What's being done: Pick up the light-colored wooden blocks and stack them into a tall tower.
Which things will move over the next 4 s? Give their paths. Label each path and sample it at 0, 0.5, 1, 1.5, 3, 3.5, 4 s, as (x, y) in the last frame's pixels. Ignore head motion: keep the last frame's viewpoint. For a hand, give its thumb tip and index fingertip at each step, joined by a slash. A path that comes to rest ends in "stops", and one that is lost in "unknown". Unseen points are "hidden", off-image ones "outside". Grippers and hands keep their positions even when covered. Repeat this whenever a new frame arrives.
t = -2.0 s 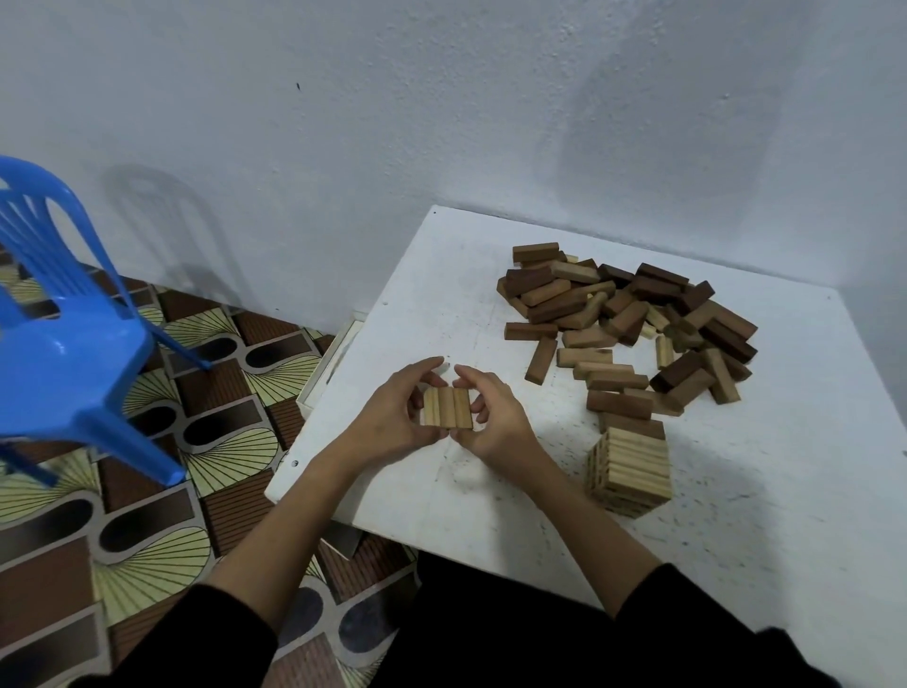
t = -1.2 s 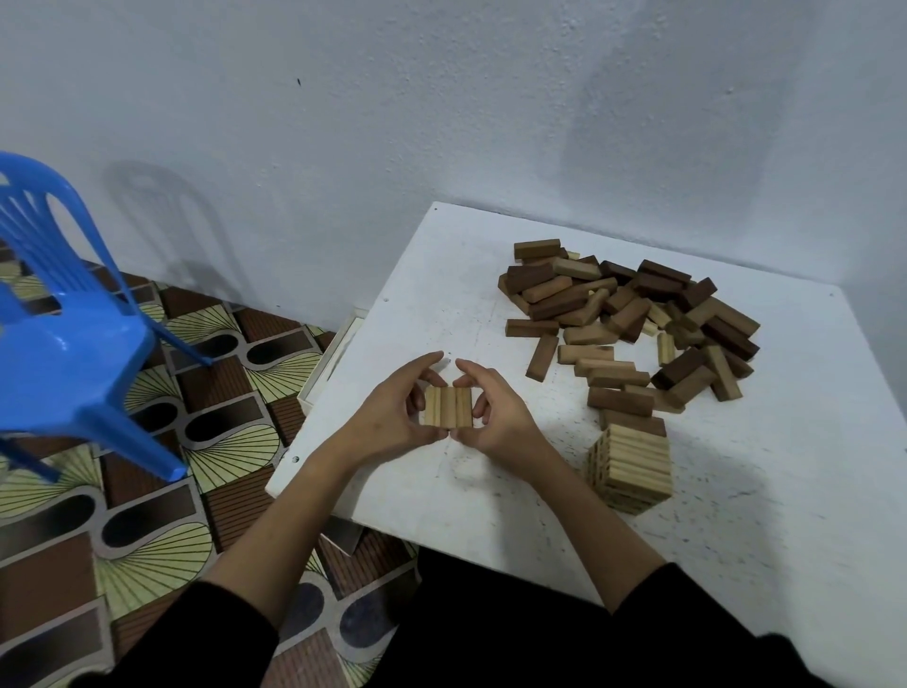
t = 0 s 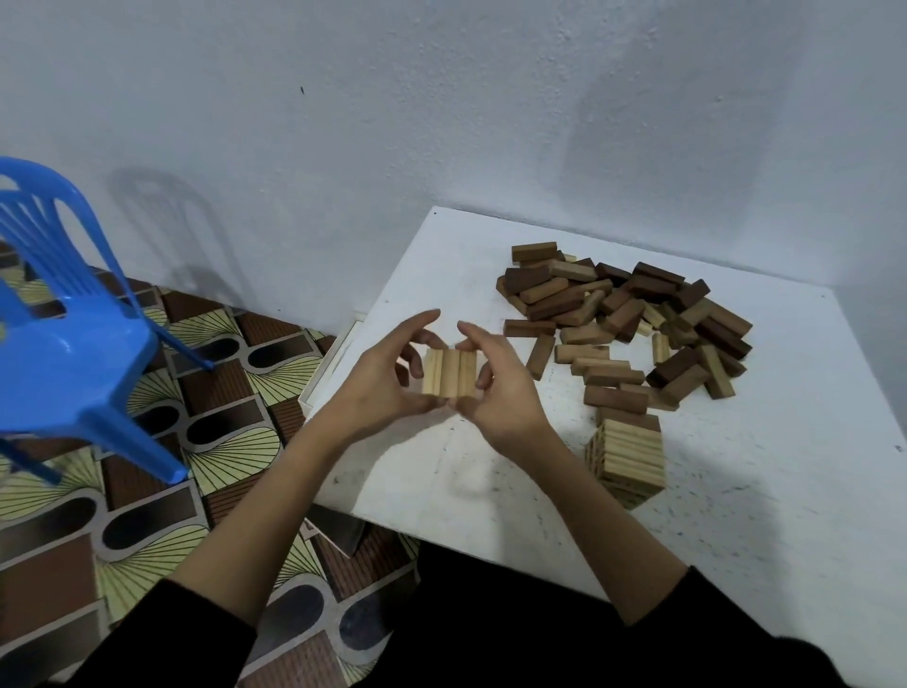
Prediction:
row of three light wooden blocks: (449, 373) (606, 394) (642, 446) (637, 449) hidden hidden (638, 448)
left hand: (445, 402)/(442, 313) (602, 427)/(606, 313) (643, 473)/(652, 365) (639, 482)/(642, 372) unknown
right hand: (452, 399)/(456, 323) (600, 426)/(629, 329) (629, 470)/(661, 385) (633, 484)/(669, 395) unknown

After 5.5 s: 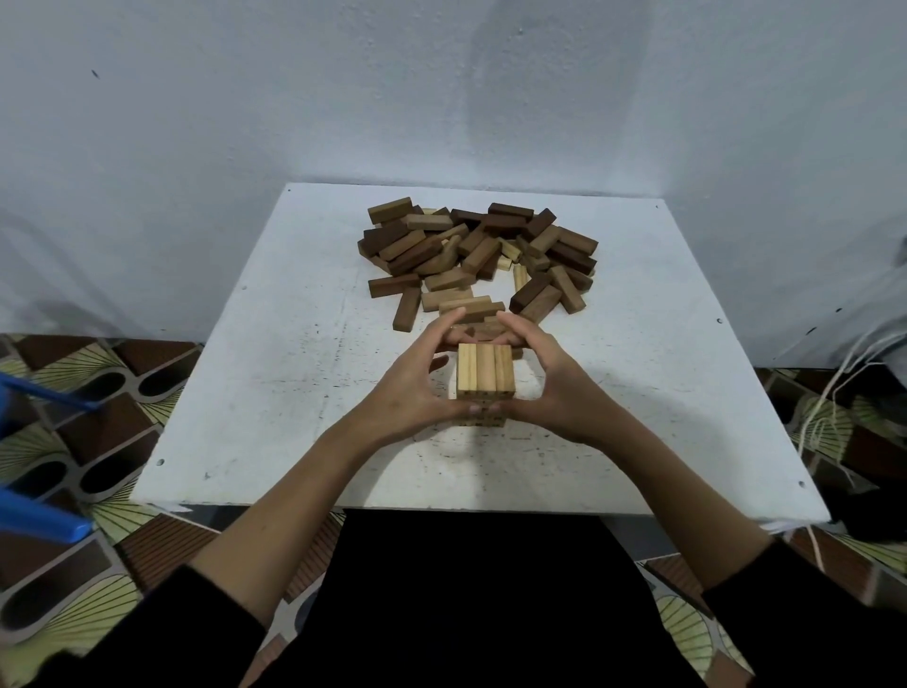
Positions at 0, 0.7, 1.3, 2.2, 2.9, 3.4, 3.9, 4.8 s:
left hand: (483, 409)/(464, 310) (486, 408)/(466, 311) (405, 321)/(447, 333) (447, 336)/(504, 347) (451, 432)/(450, 344) (481, 420)/(468, 330) stops
right hand: (487, 406)/(500, 315) (484, 407)/(494, 316) (523, 336)/(494, 325) (520, 338)/(467, 346) (507, 436)/(506, 341) (478, 421)/(499, 329) stops

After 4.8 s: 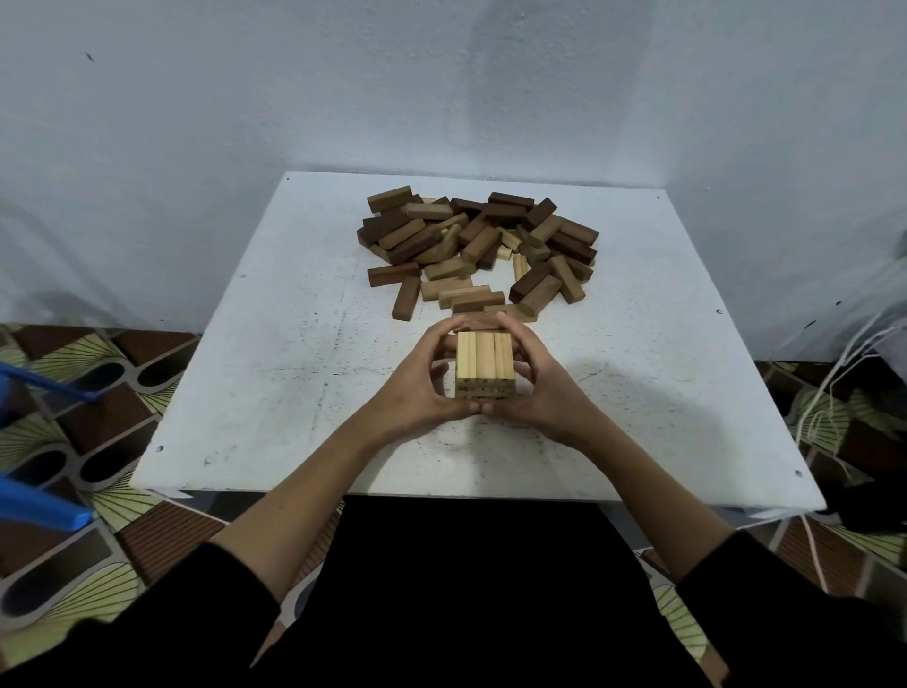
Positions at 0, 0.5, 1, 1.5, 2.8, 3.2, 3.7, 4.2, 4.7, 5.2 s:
row of three light wooden blocks: hidden hidden hidden hidden hidden hidden (431, 213) (439, 187) (332, 320) (331, 352)
left hand: (484, 409)/(471, 319) (478, 413)/(468, 323) (470, 417)/(464, 321) (417, 319)/(435, 291) (520, 245)/(517, 234) (477, 190)/(486, 197) (433, 204)/(444, 207) (445, 188)/(445, 188) (335, 331)/(327, 334) (321, 346)/(310, 328)
right hand: (480, 408)/(496, 319) (479, 410)/(493, 320) (486, 419)/(495, 319) (538, 303)/(518, 281) (543, 225)/(536, 214) (522, 224)/(524, 234) (522, 231)/(513, 240) (450, 193)/(462, 192) (333, 303)/(327, 320) (358, 335)/(354, 324)

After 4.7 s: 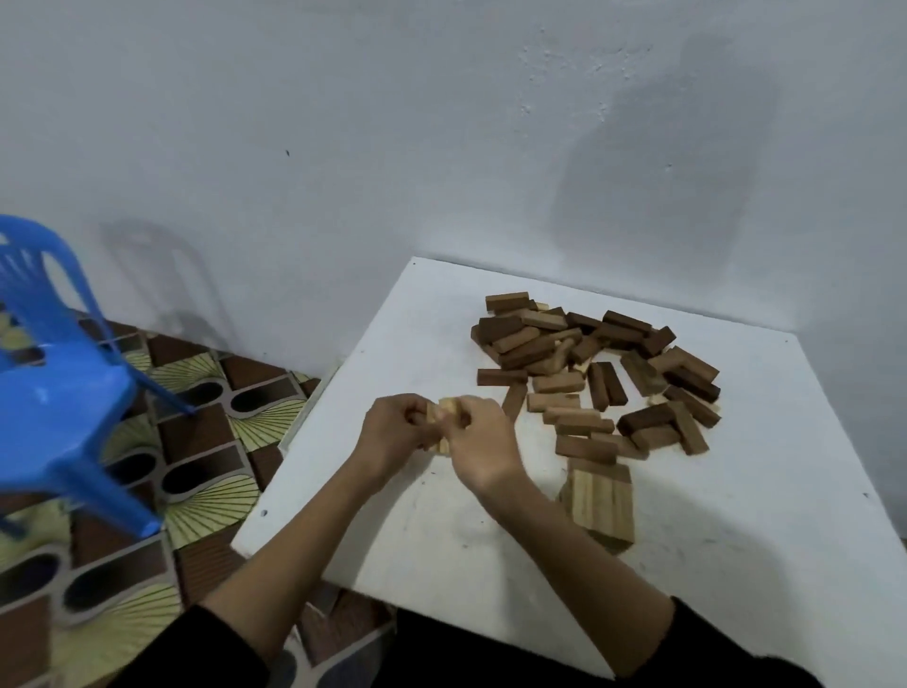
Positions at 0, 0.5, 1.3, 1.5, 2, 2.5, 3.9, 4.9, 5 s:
row of three light wooden blocks: (442, 423) (428, 447) (443, 448) (444, 448) (441, 447) (440, 447) (439, 447) (433, 443) (431, 431)
left hand: (440, 432)/(432, 433) (421, 440)/(413, 418) (441, 469)/(433, 399) (439, 467)/(432, 403) (436, 472)/(427, 402) (434, 472)/(425, 404) (434, 469)/(424, 401) (439, 465)/(421, 394) (435, 453)/(415, 381)
right hand: (449, 408)/(441, 425) (458, 437)/(454, 422) (490, 455)/(475, 428) (489, 455)/(472, 433) (477, 460)/(467, 434) (475, 456)/(463, 436) (476, 456)/(465, 426) (453, 451)/(456, 413) (451, 452)/(453, 399)

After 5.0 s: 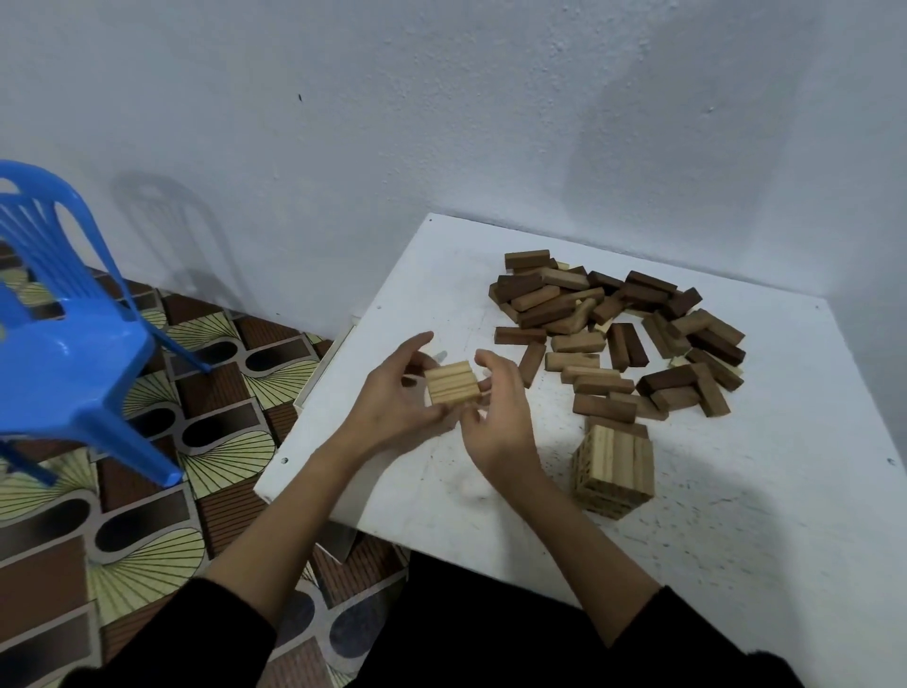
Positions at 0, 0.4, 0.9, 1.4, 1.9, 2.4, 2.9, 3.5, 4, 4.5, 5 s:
row of three light wooden blocks: (452, 383) (548, 353) (635, 446) (630, 452) (630, 454) (630, 454) (635, 457) (628, 454) stops
left hand: (456, 405)/(436, 333) (543, 388)/(541, 283) (631, 476)/(633, 357) (627, 487)/(623, 362) (623, 488)/(630, 372) (620, 487)/(635, 377) (639, 511)/(621, 408) (628, 491)/(589, 400) (643, 498)/(587, 401) (607, 493)/(599, 375) (611, 490)/(608, 371)
right hand: (472, 404)/(475, 352) (558, 384)/(565, 293) (629, 475)/(647, 391) (620, 483)/(642, 394) (613, 487)/(637, 396) (610, 486)/(632, 394) (613, 490)/(653, 432) (613, 485)/(656, 415) (618, 482)/(655, 413) (621, 494)/(667, 397) (612, 491)/(654, 393)

